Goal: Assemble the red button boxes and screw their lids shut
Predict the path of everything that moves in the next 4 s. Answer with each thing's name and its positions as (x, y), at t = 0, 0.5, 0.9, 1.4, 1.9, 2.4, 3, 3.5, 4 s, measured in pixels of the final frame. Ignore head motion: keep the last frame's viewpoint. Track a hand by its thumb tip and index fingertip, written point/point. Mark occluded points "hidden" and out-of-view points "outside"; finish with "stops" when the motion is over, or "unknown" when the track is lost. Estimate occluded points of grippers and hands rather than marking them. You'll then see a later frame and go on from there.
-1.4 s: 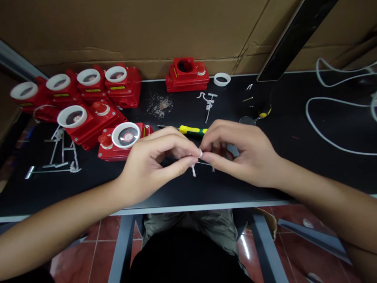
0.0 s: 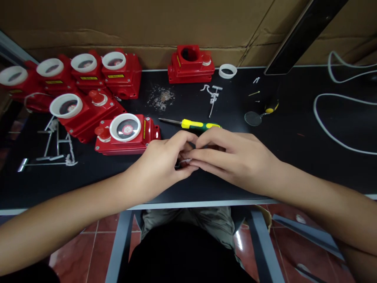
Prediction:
short white string: (186, 161) (193, 151) (204, 147) (203, 145) (197, 145) (197, 144) (198, 146) (196, 150) hidden
left hand: (190, 165)/(198, 150) (195, 156)/(201, 154) (190, 151)/(205, 157) (194, 154)/(197, 159) (197, 150)/(198, 153) (199, 147)/(196, 152) (201, 150)/(203, 152) (203, 155)/(199, 157) (192, 155)/(189, 165)
right hand: (196, 159)/(190, 157) (209, 146)/(210, 152) (210, 148)/(217, 145) (211, 138)/(208, 140) (201, 153)/(202, 157) (206, 143)/(205, 150) (205, 148)/(202, 162) (201, 159)/(202, 165) (204, 162)/(196, 166)

